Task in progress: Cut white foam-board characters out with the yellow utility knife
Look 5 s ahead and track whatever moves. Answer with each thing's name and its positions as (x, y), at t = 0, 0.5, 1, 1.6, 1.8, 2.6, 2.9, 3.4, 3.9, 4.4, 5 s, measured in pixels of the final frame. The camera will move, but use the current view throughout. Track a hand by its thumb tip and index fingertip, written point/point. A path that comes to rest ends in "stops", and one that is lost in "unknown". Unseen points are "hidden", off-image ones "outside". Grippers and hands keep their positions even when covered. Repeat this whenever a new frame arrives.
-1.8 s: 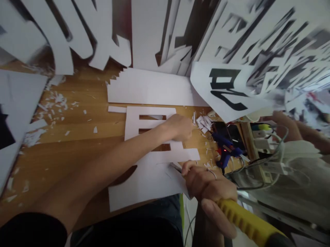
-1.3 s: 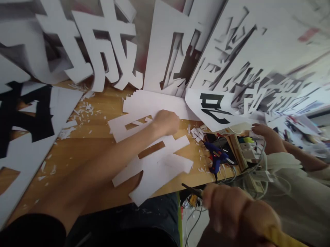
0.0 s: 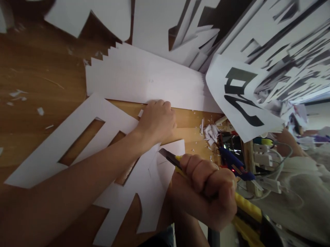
yellow utility knife: (222, 193) (216, 196) (214, 193) (211, 193) (211, 193) (201, 200) (203, 214) (204, 221) (203, 222) (202, 224) (202, 226)
white foam-board character 县: (111, 172) (112, 170) (112, 170) (111, 170) (111, 170) (111, 167) (110, 166) (114, 163) stops
right hand: (224, 181)/(207, 195) (218, 183)/(204, 198) (219, 181)/(205, 197) (218, 181)/(205, 199) (217, 182)/(203, 198) (190, 185)/(190, 203) (189, 193)/(186, 205) (184, 198)/(183, 214) (187, 197)/(189, 216) (185, 205)/(188, 225) (191, 218)/(191, 235)

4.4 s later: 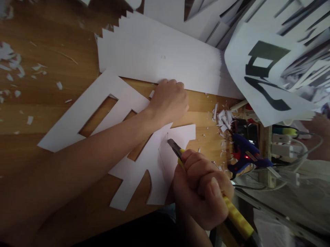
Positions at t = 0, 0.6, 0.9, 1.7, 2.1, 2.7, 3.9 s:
yellow utility knife: (216, 192) (215, 195) (216, 195) (217, 195) (231, 217) outside (189, 196)
white foam-board character 县: (126, 143) (126, 142) (126, 142) (125, 142) (130, 144) (136, 141) (137, 136)
left hand: (181, 99)/(176, 103) (181, 99)/(177, 104) (182, 99)/(177, 104) (181, 100)/(176, 104) (192, 103)/(181, 107) (203, 126)/(192, 126) (190, 125)/(184, 129)
right hand: (197, 175)/(200, 193) (204, 186)/(203, 202) (200, 182)/(204, 204) (213, 190)/(207, 204) unknown

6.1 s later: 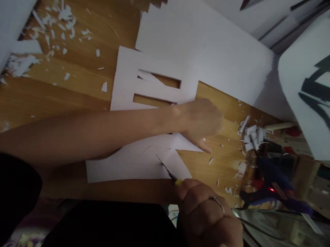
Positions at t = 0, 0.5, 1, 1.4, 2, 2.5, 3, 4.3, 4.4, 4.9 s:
yellow utility knife: hidden hidden hidden hidden (245, 229) (240, 220) (224, 221) (215, 231) (214, 231) (204, 228)
white foam-board character 县: (147, 123) (150, 127) (155, 138) (134, 149) (128, 150) (127, 149) (126, 148) stops
left hand: (209, 151)/(198, 130) (213, 156)/(191, 133) (246, 112)/(202, 99) (216, 130)/(204, 123) (213, 128)/(202, 127) (213, 126)/(201, 127) (212, 132)/(200, 126) (211, 130)/(196, 126) (212, 130)/(197, 125) (213, 126)/(199, 125)

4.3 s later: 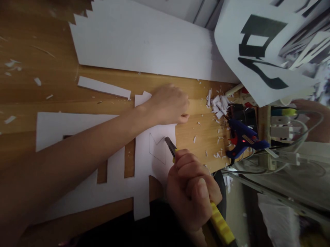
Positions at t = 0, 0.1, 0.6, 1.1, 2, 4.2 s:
yellow utility knife: (203, 194) (202, 194) (196, 197) (198, 198) (198, 209) hidden
left hand: (185, 113)/(173, 115) (186, 114)/(173, 114) (185, 109)/(174, 113) (185, 109)/(175, 113) (185, 109)/(174, 113) (189, 104)/(175, 112)
right hand: (196, 178)/(190, 197) (195, 178)/(189, 197) (197, 188)/(186, 204) (196, 191)/(188, 207) (198, 205)/(188, 219) unknown

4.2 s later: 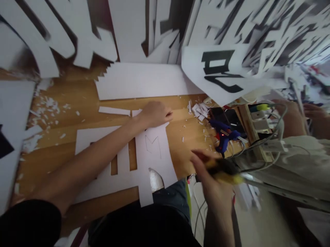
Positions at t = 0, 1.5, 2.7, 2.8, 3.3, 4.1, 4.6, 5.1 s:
yellow utility knife: hidden (241, 206) (188, 164) (189, 166) (199, 173) (221, 197) outside (176, 222)
white foam-board character 县: (126, 161) (189, 159) (154, 149) (157, 153) (156, 142) (92, 104) hidden (86, 207)
left hand: (171, 113)/(163, 120) (217, 198)/(236, 143) (160, 155)/(164, 147) (151, 152)/(161, 141) (88, 142)/(84, 132) outside unknown

